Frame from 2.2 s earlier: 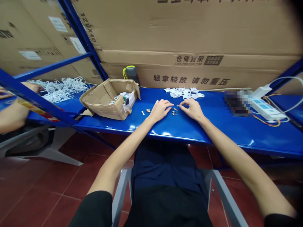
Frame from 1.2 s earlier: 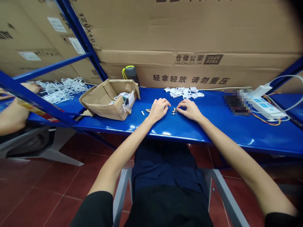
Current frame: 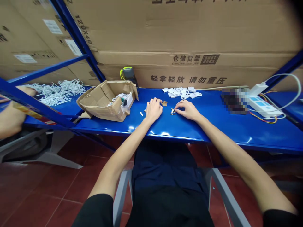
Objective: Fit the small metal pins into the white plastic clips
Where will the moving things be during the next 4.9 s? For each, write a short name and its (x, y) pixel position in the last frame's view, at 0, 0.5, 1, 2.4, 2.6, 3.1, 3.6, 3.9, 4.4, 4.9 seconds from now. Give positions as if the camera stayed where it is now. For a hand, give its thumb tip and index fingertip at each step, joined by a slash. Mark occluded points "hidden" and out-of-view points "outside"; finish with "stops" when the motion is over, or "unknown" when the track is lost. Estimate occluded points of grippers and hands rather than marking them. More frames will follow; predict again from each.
left hand: (159, 105)/(163, 103) (159, 106)/(162, 103) (159, 105)/(163, 103) (162, 105)/(165, 104) (165, 114)/(166, 107) (169, 122)/(166, 112) (169, 122)/(166, 112) (160, 113)/(158, 103) (148, 105)/(148, 97) (163, 105)/(163, 109)
right hand: (175, 110)/(174, 111) (175, 109)/(174, 111) (183, 103)/(181, 104) (177, 107)/(174, 102) (181, 116)/(181, 104) (180, 127)/(182, 114) (181, 127)/(183, 112) (170, 118)/(172, 108) (146, 119)/(150, 108) (198, 97)/(193, 95)

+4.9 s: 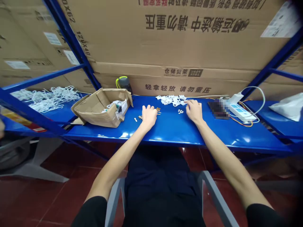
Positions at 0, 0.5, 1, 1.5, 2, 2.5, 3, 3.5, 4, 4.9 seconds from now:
left hand: (156, 112)/(156, 115) (170, 109)/(170, 110) (171, 110)/(171, 112) (170, 110)/(170, 111) (171, 110)/(171, 112) (171, 110)/(171, 112) (171, 109)/(171, 110) (171, 110)/(171, 112) (171, 111)/(171, 113) (169, 111)/(169, 111)
right hand: (187, 105)/(183, 102) (179, 113)/(179, 113) (172, 113)/(172, 112) (173, 110)/(174, 110) (173, 111)/(174, 111) (173, 111)/(173, 112) (173, 110)/(173, 112) (174, 111)/(172, 114) (173, 112)/(171, 112) (172, 112)/(172, 114)

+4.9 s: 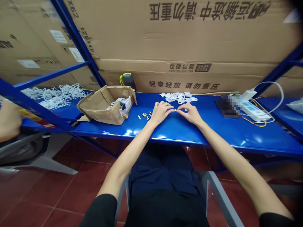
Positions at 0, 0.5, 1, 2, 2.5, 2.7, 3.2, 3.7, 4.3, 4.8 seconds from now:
small brass pin: (175, 110) (171, 117) stops
small white plastic clip: (176, 110) (171, 117) stops
small brass pin: hidden hidden hidden hidden (167, 112) (167, 111) (170, 110) (172, 108) stops
small white plastic clip: hidden hidden hidden hidden hidden hidden (185, 109) (174, 107) stops
left hand: (173, 109)/(174, 108) (160, 107)/(162, 107) (160, 107)/(162, 107) (159, 109)/(163, 111) (165, 112)/(167, 113) (166, 111)/(166, 112) (169, 109)/(168, 110) (170, 108)/(170, 108) stops
right hand: (177, 110)/(177, 112) (181, 110)/(179, 110) (183, 117)/(184, 112) (190, 107)/(188, 108) (186, 109)/(185, 110) (186, 109)/(186, 110) (185, 108)/(186, 110) (173, 106)/(175, 107) (172, 110)/(173, 109) (173, 108)/(174, 106)

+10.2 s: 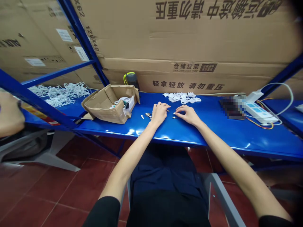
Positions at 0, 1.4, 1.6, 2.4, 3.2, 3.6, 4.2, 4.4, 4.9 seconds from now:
small brass pin: (169, 111) (169, 110) (169, 110) (174, 109) stops
small white plastic clip: hidden hidden (188, 109) (178, 109) (186, 109) (185, 109) (178, 109) stops
left hand: (166, 109)/(172, 108) (166, 109)/(167, 111) (168, 109)/(168, 110) (173, 109)/(173, 109) stops
right hand: (175, 113)/(175, 115) (189, 108)/(187, 108) (184, 109)/(182, 108) (179, 109)/(177, 109) (187, 108)/(185, 109) (186, 108)/(184, 111) (179, 108)/(178, 109) stops

